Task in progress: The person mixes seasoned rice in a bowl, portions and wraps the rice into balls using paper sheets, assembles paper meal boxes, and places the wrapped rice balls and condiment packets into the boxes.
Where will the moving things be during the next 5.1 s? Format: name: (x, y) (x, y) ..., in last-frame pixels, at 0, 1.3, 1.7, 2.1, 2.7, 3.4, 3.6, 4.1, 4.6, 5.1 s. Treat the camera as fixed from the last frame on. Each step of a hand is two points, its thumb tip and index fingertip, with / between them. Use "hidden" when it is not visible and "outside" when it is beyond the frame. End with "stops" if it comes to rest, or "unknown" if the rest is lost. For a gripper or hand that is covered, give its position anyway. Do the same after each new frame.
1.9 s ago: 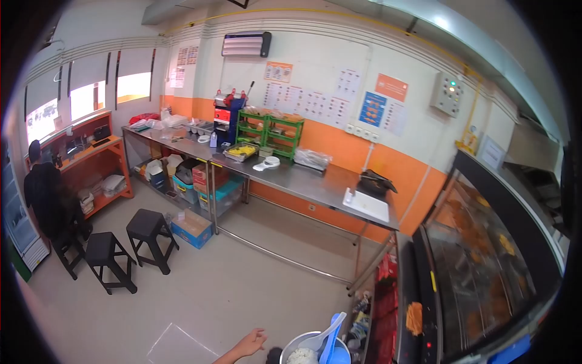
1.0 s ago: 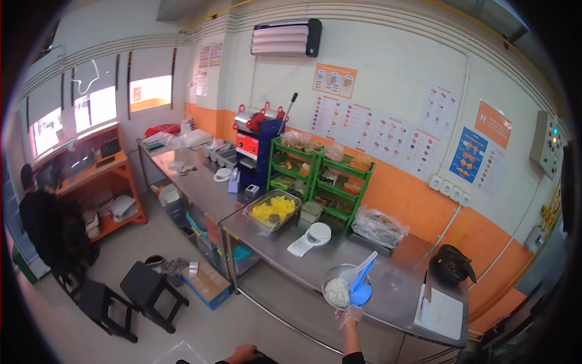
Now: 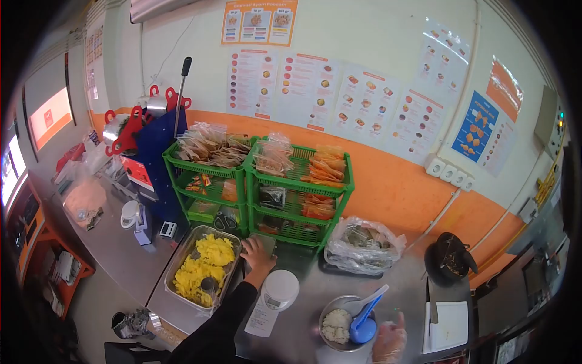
lime green measuring spoon: hidden hidden (230, 216) (262, 240) (303, 275) (319, 291) (319, 291) (302, 299) (264, 246) (253, 251)
translucent seasoning container lid: (262, 245) (262, 245) (262, 245) (262, 245) (262, 245) (266, 254) (266, 248) (255, 243) (249, 240) (250, 240)
left hand: (276, 258)/(255, 236) (263, 254)/(255, 241) (263, 254)/(253, 240) (270, 266)/(248, 235) (270, 268)/(252, 231) (268, 272)/(255, 234) (270, 267)/(253, 230) (262, 250)/(244, 233) (254, 245)/(239, 236) (255, 245)/(240, 236)
right hand: (376, 328)/(385, 319) (228, 218)/(231, 210) (227, 224)/(230, 220) (273, 262)/(280, 256) (310, 297)/(304, 295) (283, 276)/(292, 273) (287, 273)/(290, 265) (318, 297)/(317, 292) (281, 260)/(283, 261) (267, 261)/(269, 262)

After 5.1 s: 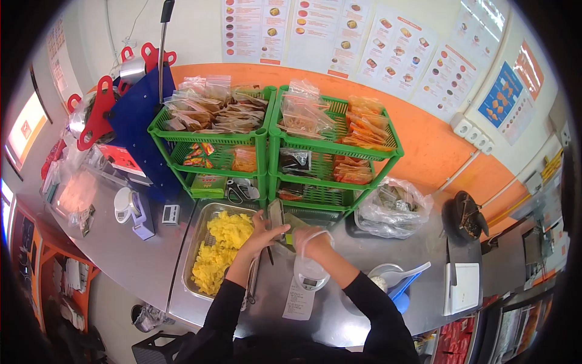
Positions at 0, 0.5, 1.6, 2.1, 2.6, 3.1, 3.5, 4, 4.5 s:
lime green measuring spoon: (290, 238) (307, 239) (315, 243) (391, 283) (391, 302) (388, 312) (391, 312) (332, 271) (233, 191)
translucent seasoning container lid: (276, 217) (273, 213) (276, 216) (284, 223) (292, 226) stops
left hand: (287, 226)/(261, 212) (287, 224)/(258, 208) (293, 229)/(259, 207) (297, 241)/(269, 208) (301, 245)/(279, 210) (303, 249)/(285, 215) (307, 245)/(283, 213) (308, 243)/(281, 216) (307, 239)/(280, 220)
right hand: (302, 242)/(303, 242) (313, 241)/(315, 247) (322, 246)/(320, 248) (392, 292)/(391, 291) (388, 324)/(389, 318) (380, 335)/(386, 325) (382, 334)/(390, 324) (329, 283)/(327, 275) (241, 207)/(245, 198)

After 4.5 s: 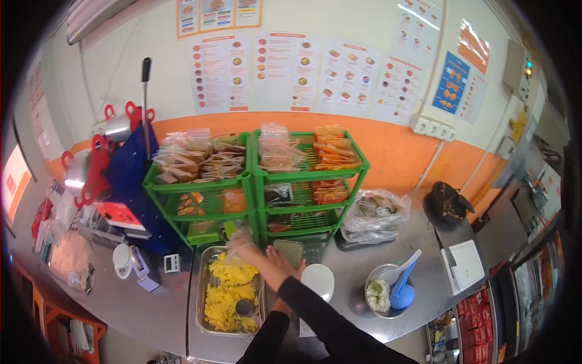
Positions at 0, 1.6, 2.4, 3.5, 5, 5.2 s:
steel bowl of rice: (388, 291) (492, 342) hidden hidden hidden hidden
blue rice mold scoop: (402, 291) (494, 346) hidden hidden hidden hidden
translucent white rice paddle: (400, 269) (505, 330) hidden hidden hidden hidden
left hand: (304, 260)/(276, 249) (485, 340)/(482, 338) unknown
right hand: (238, 245)/(240, 236) outside unknown

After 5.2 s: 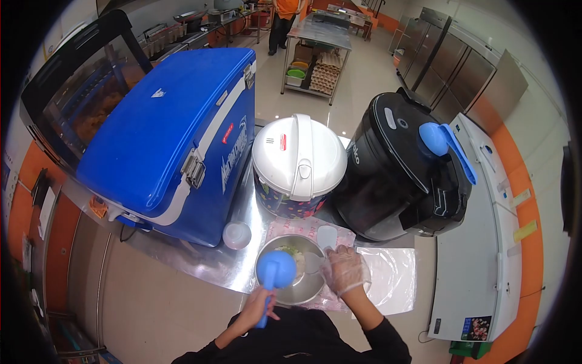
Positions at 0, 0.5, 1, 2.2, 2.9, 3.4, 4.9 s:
blue rice mold scoop: (274, 276) (296, 270) (276, 264) (268, 240) stops
translucent white rice paddle: (316, 263) (316, 263) (316, 263) (297, 280) (310, 272) (299, 282) (298, 274)
left hand: (272, 290)/(273, 294) (316, 315)/(308, 300) (297, 305)/(281, 297) (265, 267)/(266, 253) stops
right hand: (323, 266)/(331, 252) (336, 261)/(328, 245) (325, 257)/(356, 225) (312, 298)/(313, 285) (326, 278)/(331, 277) (311, 290)/(314, 293) (316, 283)/(319, 285)

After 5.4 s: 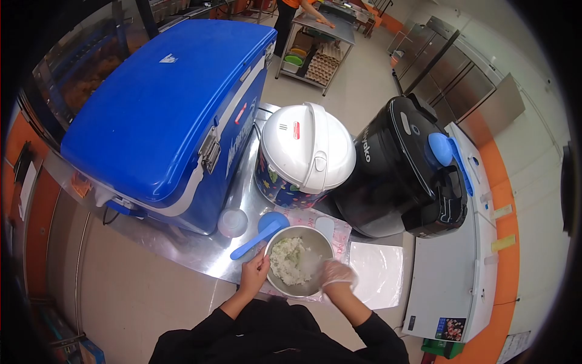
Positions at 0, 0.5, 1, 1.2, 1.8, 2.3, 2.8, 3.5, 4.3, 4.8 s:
translucent white rice paddle: (314, 263) (311, 262) (297, 274) (297, 270) (298, 256) (309, 261) (310, 267) (317, 264) (310, 273) (311, 274)
right hand: (322, 268)/(325, 272) (322, 264)/(325, 266) (299, 276)/(309, 281) (306, 273)/(313, 281) (316, 263)/(320, 263) (318, 263)/(325, 272) (317, 267)/(325, 272) (325, 269)/(332, 271) (323, 282)/(325, 283) (325, 279)/(328, 280)

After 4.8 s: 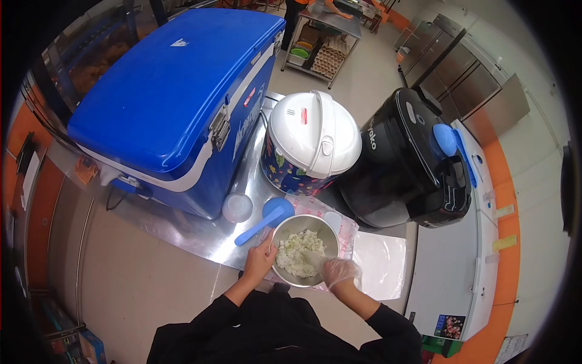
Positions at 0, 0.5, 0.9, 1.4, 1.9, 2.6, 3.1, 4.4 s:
translucent white rice paddle: (316, 260) (308, 251) (296, 265) (307, 259) (311, 239) (311, 245) (306, 251) (305, 247)
right hand: (329, 266)/(332, 268) (312, 258)/(319, 264) (305, 265)/(317, 274) (319, 260)/(325, 260) (319, 247)/(325, 239) (317, 254)/(318, 255) (315, 259)/(316, 260) (316, 249)/(319, 251)

